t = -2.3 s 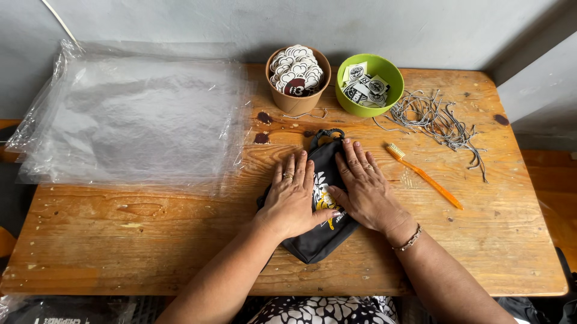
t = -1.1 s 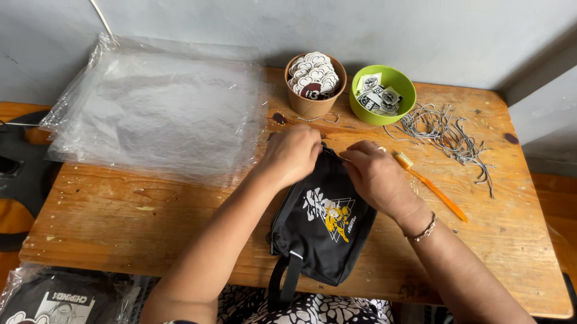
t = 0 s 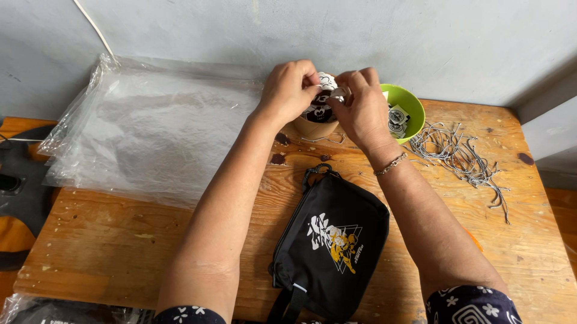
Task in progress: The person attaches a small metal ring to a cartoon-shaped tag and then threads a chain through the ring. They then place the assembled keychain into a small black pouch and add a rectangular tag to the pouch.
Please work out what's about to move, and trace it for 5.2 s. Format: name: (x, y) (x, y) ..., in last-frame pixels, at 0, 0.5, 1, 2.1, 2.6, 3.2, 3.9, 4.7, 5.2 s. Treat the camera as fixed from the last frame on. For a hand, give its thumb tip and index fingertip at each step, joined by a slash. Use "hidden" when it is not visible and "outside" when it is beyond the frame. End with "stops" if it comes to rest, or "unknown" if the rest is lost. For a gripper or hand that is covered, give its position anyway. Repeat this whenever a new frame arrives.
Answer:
cartoon skull-and-crossbones tag: (324, 96) (342, 136) (339, 221) (340, 207) (333, 230) (328, 226) (333, 221) (337, 226) (343, 228)
short metal ball chain: (326, 140) (326, 140) (326, 140) (326, 140) (326, 140) (328, 148) (320, 184) hidden hidden
left hand: (317, 89)/(317, 86) (340, 121)/(333, 117) (342, 205)/(340, 196) (335, 196)/(335, 172) (331, 216)/(331, 210) (328, 213)/(328, 209) (328, 202)/(328, 205) (339, 212)/(336, 210) (343, 214)/(340, 209)
right hand: (331, 101)/(338, 82) (357, 140)/(358, 139) (350, 209)/(348, 206) (354, 210)/(356, 210) (353, 184)/(352, 180) (345, 161)/(347, 159) (338, 212)/(339, 212) (351, 198)/(351, 191) (342, 198)/(340, 195)

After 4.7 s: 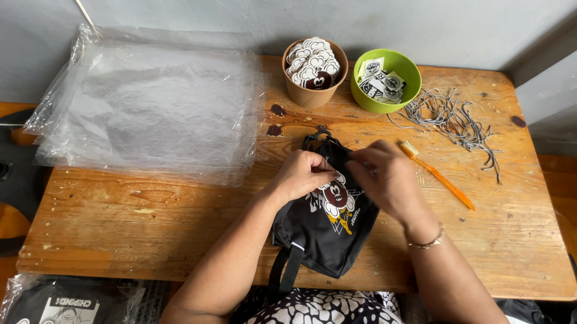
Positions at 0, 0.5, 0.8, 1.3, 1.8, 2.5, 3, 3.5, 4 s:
cartoon skull-and-crossbones tag: (335, 193) (342, 194) (339, 175) (335, 164) (337, 157) (339, 156) (339, 160) stops
left hand: (337, 180)/(334, 178) (341, 181)/(338, 177) (330, 168)/(331, 156) (328, 160)/(332, 148) (330, 156)/(339, 149) (332, 159)/(342, 156) (336, 162)/(346, 147) (331, 157)/(338, 144) (333, 160)/(335, 149)
right hand: (349, 165)/(349, 158) (340, 165)/(338, 162) (378, 155)/(383, 155) (342, 162)/(343, 160) (340, 160)/(343, 162) (340, 163)/(344, 164) (341, 161)/(347, 163) (343, 161)/(343, 159) (348, 161)/(347, 160)

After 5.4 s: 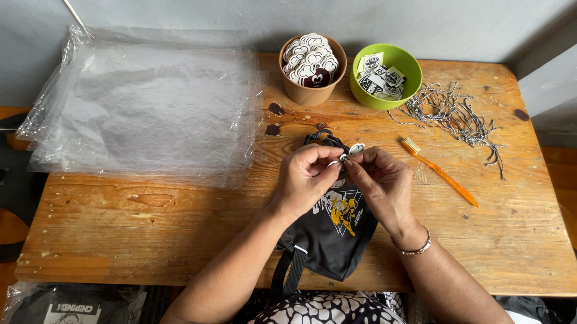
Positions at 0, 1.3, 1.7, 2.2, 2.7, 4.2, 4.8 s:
cartoon skull-and-crossbones tag: (343, 165) (346, 161) (347, 163) (344, 165) (345, 176) stops
left hand: (339, 165)/(342, 152) (346, 171)/(346, 156) (344, 170)/(347, 154) (333, 159)/(334, 140) (340, 168)/(344, 151) (333, 160)/(334, 145) (339, 168)/(341, 150)
right hand: (344, 163)/(347, 164) (350, 163)/(353, 165) (348, 164)/(351, 164) (359, 159)/(356, 163) (350, 162)/(355, 166) (357, 167)/(357, 167) (348, 167)/(348, 162)

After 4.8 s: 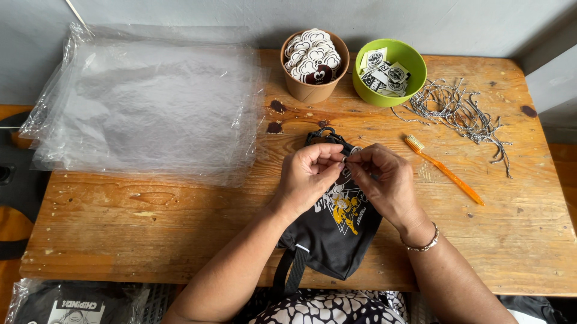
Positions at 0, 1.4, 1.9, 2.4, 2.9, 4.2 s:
cartoon skull-and-crossbones tag: (343, 175) (345, 180) (345, 180) (344, 188) (349, 188) (343, 185)
left hand: (342, 166)/(344, 148) (342, 168)/(344, 151) (345, 169)/(346, 148) (347, 167)/(349, 150) (359, 168)/(359, 161) (328, 150)/(334, 153)

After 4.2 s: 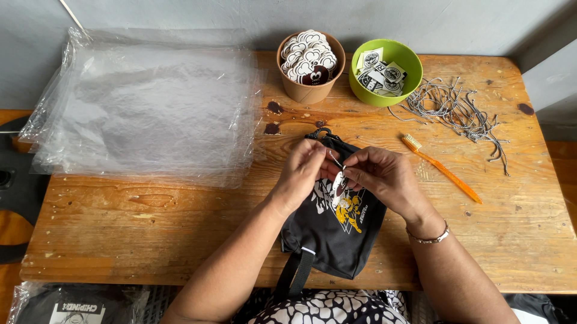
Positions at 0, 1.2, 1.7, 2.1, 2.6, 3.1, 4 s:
black printed zipper pouch: (334, 214) (334, 214) (334, 214) (334, 214) (334, 214) (335, 215) (350, 218)
cartoon skull-and-crossbones tag: (340, 184) (353, 205) (352, 208) (355, 209) (346, 200) stops
short metal ball chain: (336, 162) (344, 183) (347, 182) (347, 180) hidden hidden hidden
left hand: (324, 150)/(330, 153) (342, 188)/(348, 180) (338, 185)/(346, 186) (341, 188)/(347, 181) (333, 173)/(333, 152) (323, 170)/(323, 147) (332, 150)/(336, 147)
right hand: (346, 175)/(346, 168) (352, 183)/(342, 176) (358, 174)/(348, 170) (349, 176)/(348, 172) (340, 178)/(333, 170) (333, 183)/(329, 172) (335, 182)/(332, 178)

